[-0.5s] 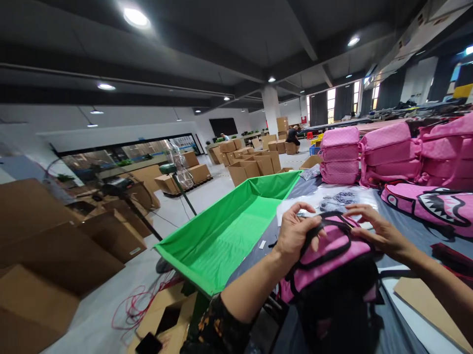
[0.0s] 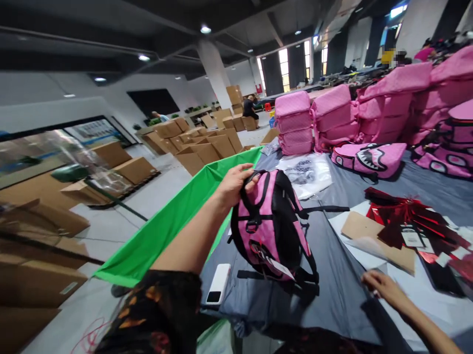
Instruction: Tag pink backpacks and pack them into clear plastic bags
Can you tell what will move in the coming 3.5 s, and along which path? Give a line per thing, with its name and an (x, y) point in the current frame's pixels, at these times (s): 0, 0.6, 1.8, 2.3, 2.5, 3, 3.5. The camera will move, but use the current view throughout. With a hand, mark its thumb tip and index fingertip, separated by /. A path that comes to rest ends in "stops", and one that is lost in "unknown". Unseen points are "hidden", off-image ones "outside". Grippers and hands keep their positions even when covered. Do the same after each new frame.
pink shark-mouth backpack: (269, 224) (272, 224) (268, 214) stops
translucent white wrapping sheet: (406, 305) (406, 305) (359, 287) (296, 251) (269, 219) (255, 190) (257, 200)
left hand: (258, 169)/(256, 165) (252, 171)/(254, 174) (351, 270)/(351, 278) (277, 247)/(290, 234) (227, 204)/(242, 208) (232, 185)/(237, 189) (242, 201)/(245, 194)
right hand: (360, 270)/(364, 283) (401, 312)/(408, 319) (362, 290)/(364, 268) unknown

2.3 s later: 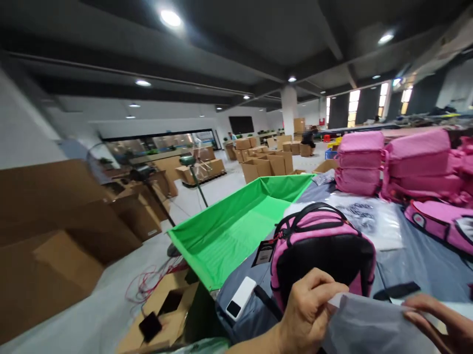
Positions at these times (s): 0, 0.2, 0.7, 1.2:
translucent white wrapping sheet: (373, 329) (339, 267) (316, 225) (317, 237)
left hand: (341, 306)/(354, 297) (296, 231)/(303, 240) (294, 212)/(294, 215) (297, 230)/(301, 223)

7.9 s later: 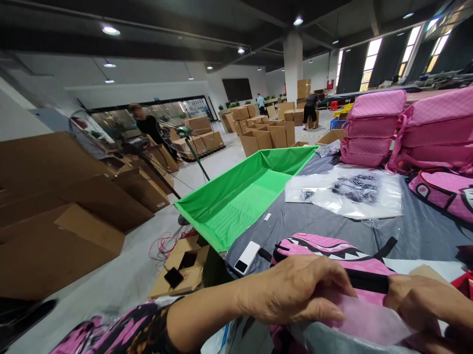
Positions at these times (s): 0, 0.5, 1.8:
pink shark-mouth backpack: (336, 280) (346, 286) (348, 276)
translucent white wrapping sheet: (362, 326) (367, 326) (372, 312)
left hand: (354, 329)/(350, 296) (344, 328)/(330, 316) (338, 302)/(331, 293)

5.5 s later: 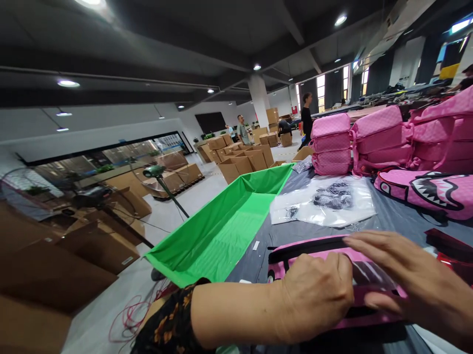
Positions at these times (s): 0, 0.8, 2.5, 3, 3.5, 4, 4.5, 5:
pink shark-mouth backpack: (344, 285) (317, 286) hidden (335, 280) (331, 292) (328, 306) (329, 308) (322, 302)
translucent white wrapping sheet: (366, 275) (294, 276) hidden (339, 241) (346, 263) (340, 257) (346, 255) (334, 256)
left hand: (345, 283)/(338, 276) (304, 212)/(322, 244) unknown

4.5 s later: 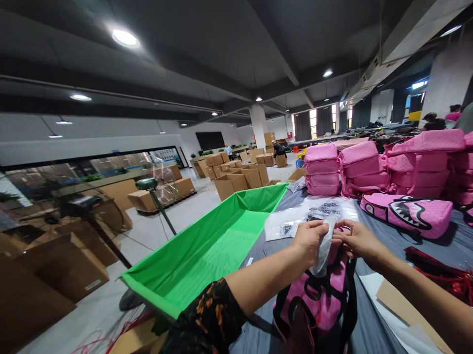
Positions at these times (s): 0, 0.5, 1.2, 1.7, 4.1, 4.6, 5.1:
pink shark-mouth backpack: (316, 295) (311, 292) (310, 273) (301, 264) (301, 255) stops
translucent white wrapping sheet: (325, 244) (317, 244) (314, 218) (290, 220) stops
black and red hang tags: (299, 325) (299, 325) (299, 325) (299, 325) (287, 292) (261, 287) (291, 295)
left hand: (336, 225)/(334, 226) (327, 220)/(320, 216) (318, 228)/(321, 216) (292, 226)/(291, 213) (319, 326)/(292, 282) (274, 269)/(283, 271) (300, 307)/(297, 314)
right hand: (324, 234)/(332, 232) (331, 227)/(334, 232) (326, 283)/(326, 263) (299, 264)/(295, 243) unknown

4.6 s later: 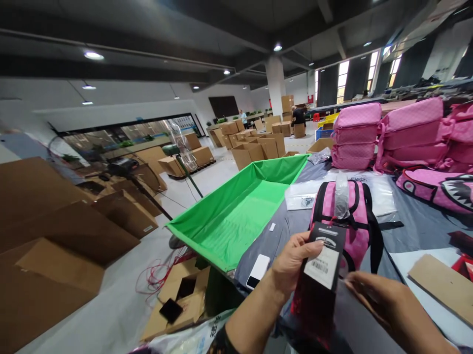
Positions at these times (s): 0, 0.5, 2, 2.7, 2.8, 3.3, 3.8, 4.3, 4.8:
translucent white wrapping sheet: hidden (345, 263) (360, 263) (337, 245) (338, 245) (340, 243) (340, 232) (353, 250) (361, 257)
black and red hang tags: (321, 267) (340, 273) (335, 271) (331, 270) (332, 273) (335, 272) (338, 272) stops
left hand: (327, 247)/(330, 248) (345, 283)/(337, 286) (333, 213)/(332, 219) (331, 226)/(327, 231) (329, 225)/(329, 230) (330, 221)/(332, 222) (338, 233)/(338, 224) (334, 217)/(332, 229) (353, 227)/(351, 233)

